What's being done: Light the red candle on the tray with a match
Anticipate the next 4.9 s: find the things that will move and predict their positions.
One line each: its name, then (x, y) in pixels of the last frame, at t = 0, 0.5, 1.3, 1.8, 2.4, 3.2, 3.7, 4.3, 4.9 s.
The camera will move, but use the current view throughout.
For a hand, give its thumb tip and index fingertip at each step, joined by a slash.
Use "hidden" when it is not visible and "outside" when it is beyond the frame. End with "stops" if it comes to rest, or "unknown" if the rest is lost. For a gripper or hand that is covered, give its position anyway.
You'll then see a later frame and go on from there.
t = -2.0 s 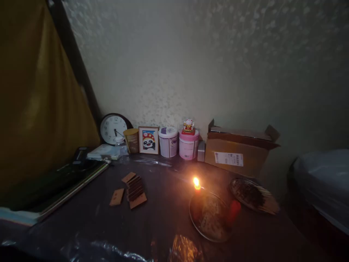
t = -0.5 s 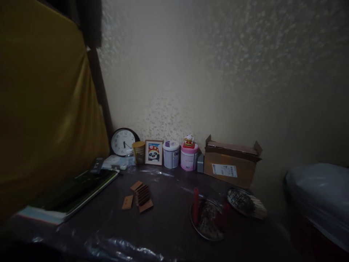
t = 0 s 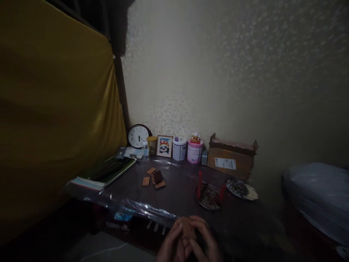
small brown matchbox: (188, 229) (191, 231) (192, 230) (192, 229) (193, 238) (197, 248) (195, 250) (196, 255) (196, 253)
left hand: (183, 227)/(185, 223) (185, 225)/(190, 220) (186, 226)/(191, 221) (187, 227)/(191, 222) (187, 230)/(195, 229) (192, 237)/(203, 237) (192, 237)/(198, 232) (196, 239)/(201, 234) (197, 244)/(198, 231)
right hand: (191, 239)/(190, 226) (194, 239)/(192, 226) (194, 238)/(192, 226) (195, 237)/(193, 223) (203, 229)/(200, 226) (207, 230)/(206, 236) (203, 236)/(201, 239) (204, 241)/(202, 248) (206, 242)/(201, 248)

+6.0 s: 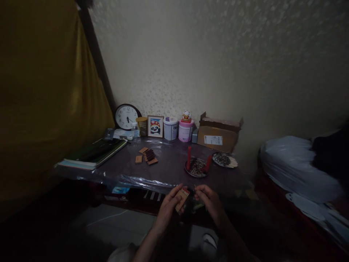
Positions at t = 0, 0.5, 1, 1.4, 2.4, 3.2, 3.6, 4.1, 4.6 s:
left hand: (182, 195)/(183, 185) (179, 193)/(181, 185) (179, 193)/(179, 191) (178, 192)/(179, 191) (182, 192)/(184, 191) stops
right hand: (196, 190)/(195, 192) (190, 194)/(191, 197) (187, 198)/(188, 197) (185, 201)/(186, 204) (188, 198)/(189, 201) (191, 195)/(193, 197) (192, 195)/(193, 197) (192, 195)/(193, 196) (199, 188)/(202, 185)

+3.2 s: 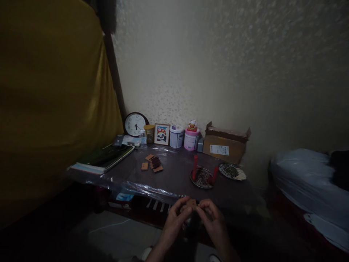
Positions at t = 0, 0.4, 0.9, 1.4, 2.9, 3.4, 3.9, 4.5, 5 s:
small brown matchbox: (191, 205) (191, 205) (191, 204) (191, 205) (190, 201) (188, 198) (183, 202) stops
wooden matchstick: hidden hidden hidden (208, 197) (194, 199) hidden hidden hidden (190, 204)
left hand: (191, 208)/(190, 198) (191, 208)/(190, 198) (192, 210)/(191, 199) (191, 208)/(191, 201) (187, 202)/(188, 198) (183, 200)/(184, 197) (179, 204)/(180, 199) (179, 207)/(181, 201) (181, 210)/(183, 203)
right hand: (197, 207)/(199, 210) (198, 207)/(199, 209) (198, 207)/(199, 209) (205, 201)/(208, 197) (200, 205)/(196, 203) (198, 203)/(193, 200) (195, 209)/(189, 204) (197, 208)/(193, 206) (197, 210)/(193, 208)

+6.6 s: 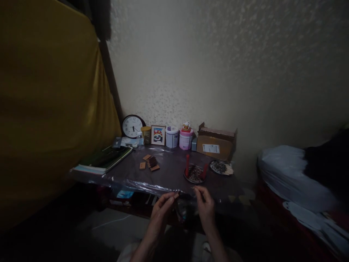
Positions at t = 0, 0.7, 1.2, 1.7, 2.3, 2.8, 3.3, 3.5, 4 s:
small brown matchbox: (176, 196) (178, 197) (175, 197) (179, 196) (177, 197) (179, 197) (174, 197) (169, 199) (165, 202)
wooden matchstick: (194, 188) (184, 193) (194, 189) (184, 194) (192, 189) (185, 193) (194, 188) (196, 187) (196, 185)
left hand: (174, 198)/(175, 195) (174, 200)/(176, 195) (172, 199)/(175, 196) (175, 199)/(176, 195) (173, 198)/(175, 195) (176, 199)/(177, 196) (171, 200)/(172, 195) (165, 202)/(166, 198) (162, 203)/(163, 199)
right hand: (197, 190)/(194, 190) (191, 200)/(186, 196) (199, 192)/(195, 190) (190, 199)/(187, 198) (197, 192)/(194, 192) (191, 200)/(187, 197) (200, 191)/(197, 191) (202, 189)/(199, 189) (201, 186)/(199, 187)

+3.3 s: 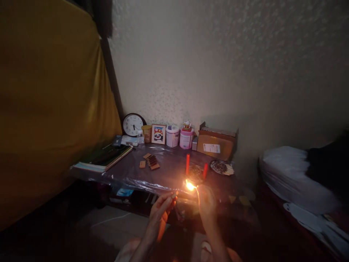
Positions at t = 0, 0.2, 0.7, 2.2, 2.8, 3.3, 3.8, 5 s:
small brown matchbox: (174, 196) (169, 197) (165, 200) (165, 201) (171, 177) stops
wooden matchstick: (195, 187) (196, 186) (197, 184) (196, 175) (197, 167) (198, 165) (195, 166) (196, 167)
left hand: (171, 199)/(173, 194) (165, 200)/(166, 196) (162, 202)/(163, 197) (161, 202)/(163, 198) (169, 178)/(170, 175) stops
right hand: (201, 190)/(198, 190) (202, 188)/(199, 188) (202, 185)/(199, 186) (199, 176)/(198, 176) (201, 170)/(201, 170) (202, 167)/(203, 167) (200, 168)/(201, 168) (200, 169)/(201, 170)

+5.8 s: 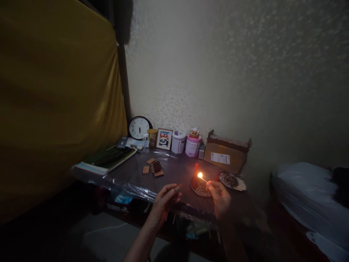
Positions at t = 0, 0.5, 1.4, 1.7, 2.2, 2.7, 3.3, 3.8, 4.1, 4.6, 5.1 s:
wooden matchstick: (204, 180) (203, 181) (203, 182) (203, 181) (204, 175) (207, 167) (202, 163) stops
right hand: (208, 184)/(209, 184) (208, 184)/(208, 184) (207, 186)/(208, 186) (206, 186)/(208, 185) (209, 178)/(209, 179) (212, 170)/(211, 171) (207, 165)/(205, 166) stops

